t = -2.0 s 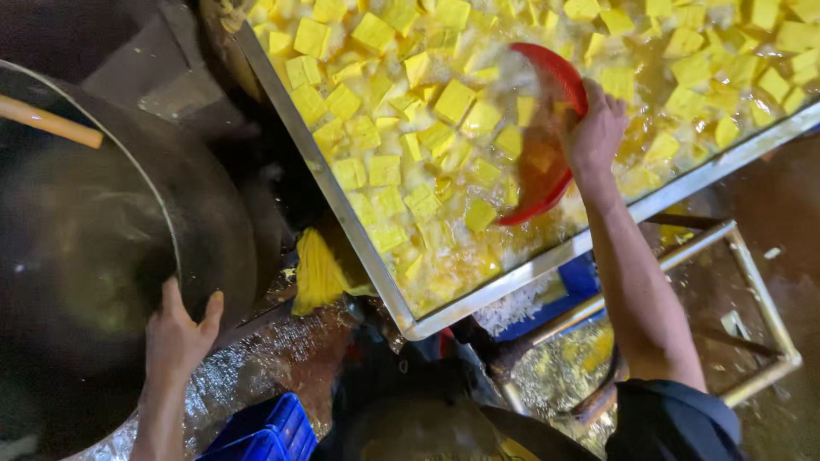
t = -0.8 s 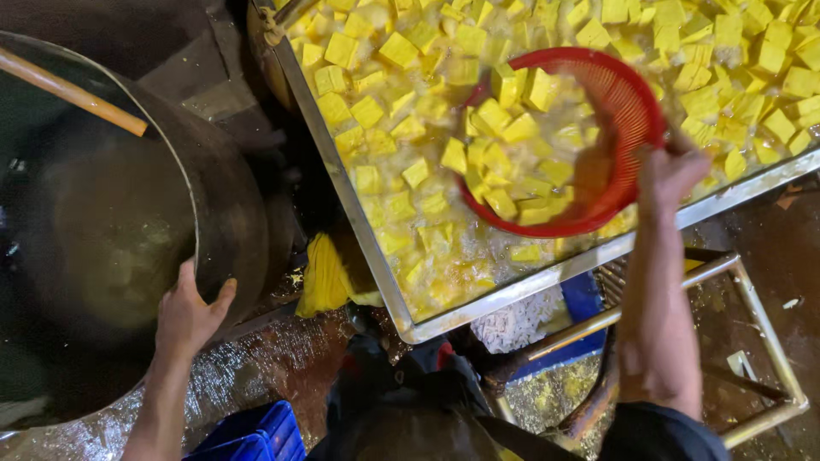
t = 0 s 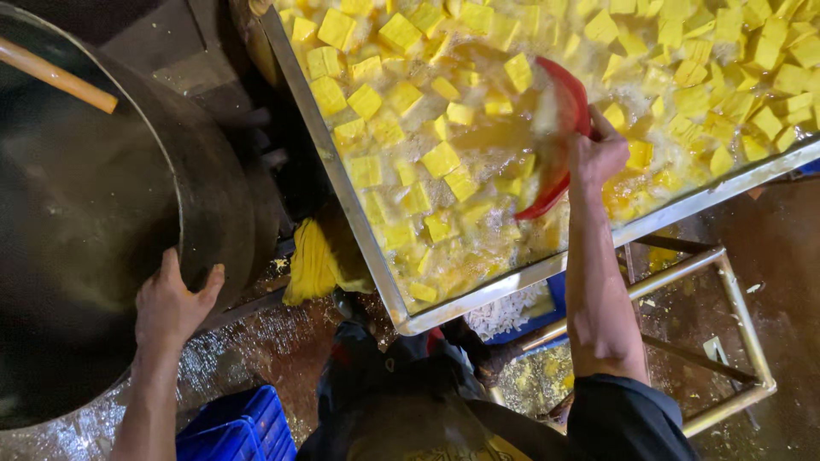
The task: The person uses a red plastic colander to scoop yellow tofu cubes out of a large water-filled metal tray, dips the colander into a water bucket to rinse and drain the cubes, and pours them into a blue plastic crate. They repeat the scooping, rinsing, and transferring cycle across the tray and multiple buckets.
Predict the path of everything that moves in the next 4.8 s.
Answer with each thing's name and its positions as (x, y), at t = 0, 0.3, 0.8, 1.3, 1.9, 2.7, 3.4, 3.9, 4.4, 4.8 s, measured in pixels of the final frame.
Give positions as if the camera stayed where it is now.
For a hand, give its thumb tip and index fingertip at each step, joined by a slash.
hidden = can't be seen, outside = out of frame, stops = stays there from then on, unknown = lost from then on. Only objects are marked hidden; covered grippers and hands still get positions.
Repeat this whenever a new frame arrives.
red plastic colander: (551, 141) (543, 133) (535, 137) (562, 153) (541, 142) (509, 142) (278, 195) outside outside outside
left hand: (219, 271)/(178, 253) (219, 268)/(183, 248) (214, 271)/(179, 252) (217, 271)/(174, 252) (212, 266)/(173, 250) (451, 162)/(441, 156) (248, 237)/(264, 207) outside outside outside
right hand: (582, 133)/(599, 105) (573, 144)/(596, 114) (616, 159)/(639, 124) (603, 131)/(608, 100) (576, 148)/(592, 119) (582, 165)/(597, 136) unknown

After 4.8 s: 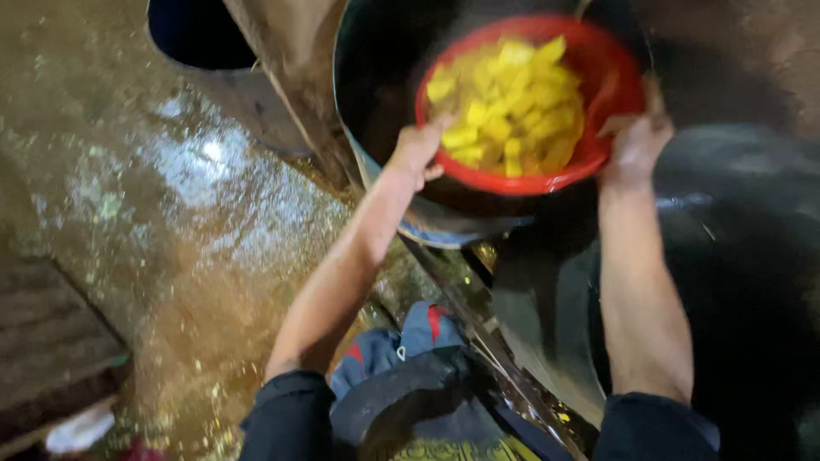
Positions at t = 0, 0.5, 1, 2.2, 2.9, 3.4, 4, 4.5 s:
red plastic colander: (532, 105) (528, 184) (487, 169) hidden outside outside outside outside
left hand: (454, 115)/(450, 129) (531, 224)/(521, 202) (494, 114)/(489, 124) unknown
right hand: (638, 111)/(645, 77) (574, 176)/(590, 152) (532, 357)/(551, 355) outside outside outside outside outside

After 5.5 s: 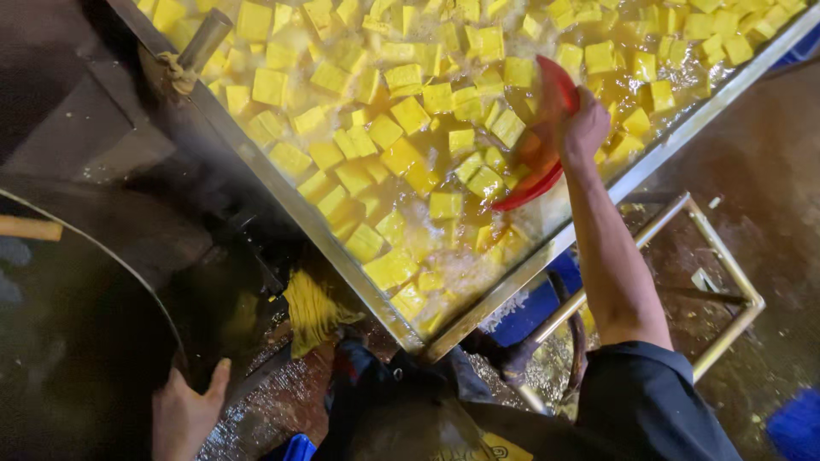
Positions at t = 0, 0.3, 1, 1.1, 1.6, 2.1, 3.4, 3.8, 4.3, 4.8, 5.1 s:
red plastic colander: (541, 136) (534, 125) (491, 121) (499, 124) (542, 131) (531, 128) (502, 130) (477, 145) (1, 327) outside outside
left hand: (225, 362)/(195, 362) (214, 361)/(184, 364) (208, 355)/(157, 345) (209, 357)/(161, 344) (213, 360)/(171, 355) (207, 359)/(172, 348) (455, 177)/(439, 155) (410, 231)/(390, 199) outside outside outside
right hand: (573, 105)/(576, 86) (562, 113)/(574, 84) (561, 133)/(582, 105) (574, 135)/(599, 105) (580, 107)/(577, 73) (554, 115)/(566, 88) (572, 145)/(578, 111) (579, 162)/(583, 110) (257, 216)/(202, 180) outside outside

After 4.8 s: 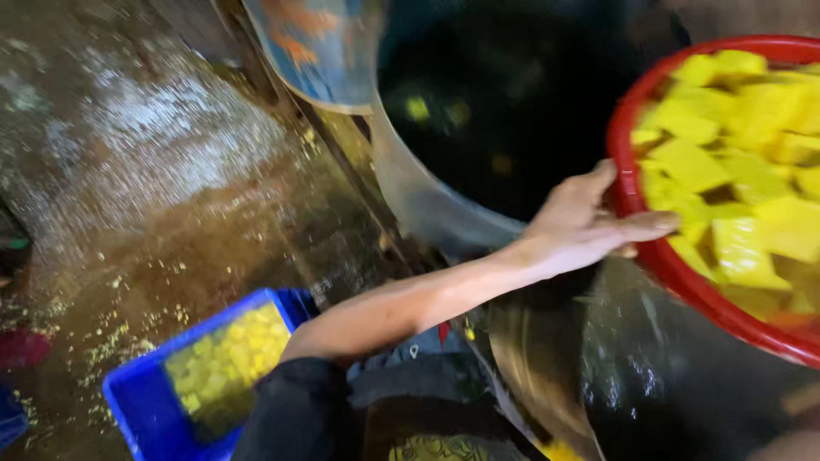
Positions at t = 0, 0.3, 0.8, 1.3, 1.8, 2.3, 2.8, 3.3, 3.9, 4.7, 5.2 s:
red plastic colander: (730, 192) outside outside (375, 13) (369, 16) outside (470, 132) outside outside outside outside
left hand: (675, 228)/(654, 181) outside outside (350, 22)/(345, 36) outside/(364, 22) outside (414, 191)/(455, 190) outside outside (554, 435)/(587, 393) outside/(626, 460)
right hand: (775, 380)/(762, 352) (716, 26)/(685, 16) outside (414, 23)/(413, 10) (369, 7)/(393, 2) (291, 237)/(305, 238) (326, 298)/(351, 307) outside outside outside outside

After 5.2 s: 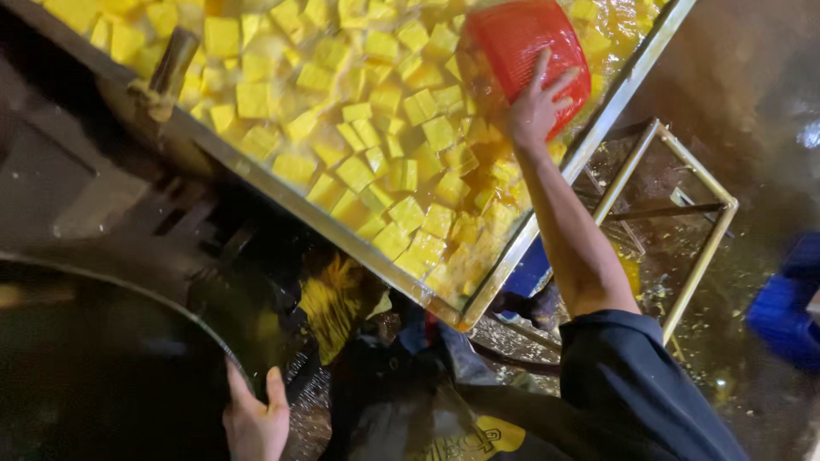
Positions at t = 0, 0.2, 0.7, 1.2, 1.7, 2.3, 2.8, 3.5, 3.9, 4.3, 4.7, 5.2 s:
red plastic colander: (525, 69) (523, 86) (497, 90) (474, 86) (449, 87) (507, 83) (486, 86) (444, 92) (506, 88) (499, 98) (493, 94) (460, 98)
left hand: (273, 370)/(227, 349) (280, 372)/(236, 351) (252, 380)/(211, 379) (233, 371)/(187, 368) (229, 382)/(165, 401) (245, 380)/(203, 394) (246, 377)/(210, 389) (239, 376)/(188, 379) (243, 375)/(186, 390) (247, 374)/(208, 387) (243, 374)/(188, 381) (425, 214)/(386, 203)
right hand: (504, 104)/(551, 49) (517, 105)/(558, 54) (517, 56)/(522, 32) (502, 66)/(512, 37) (524, 79)/(537, 49) (541, 42)/(532, 13) (508, 67)/(514, 37) (519, 80)/(528, 46) (554, 35)/(552, 9) (522, 69)/(522, 39) (528, 83)/(538, 51) (531, 96)/(542, 65)

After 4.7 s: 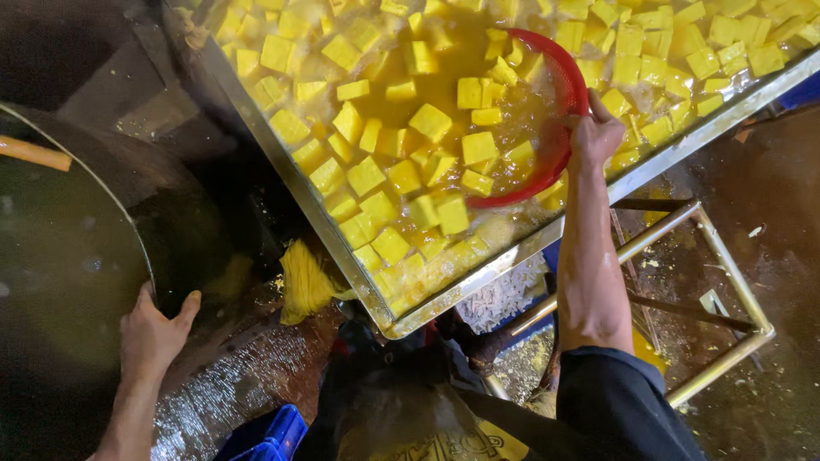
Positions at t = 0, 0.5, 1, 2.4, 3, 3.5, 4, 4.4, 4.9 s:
red plastic colander: (532, 119) (492, 112) (500, 108) outside outside outside outside outside outside
left hand: (199, 294)/(155, 282) (394, 205)/(365, 183) (444, 156)/(431, 144) outside outside outside outside outside outside
right hand: (569, 117)/(591, 88) (565, 130)/(588, 102) (586, 112)/(590, 75) outside outside outside outside outside outside

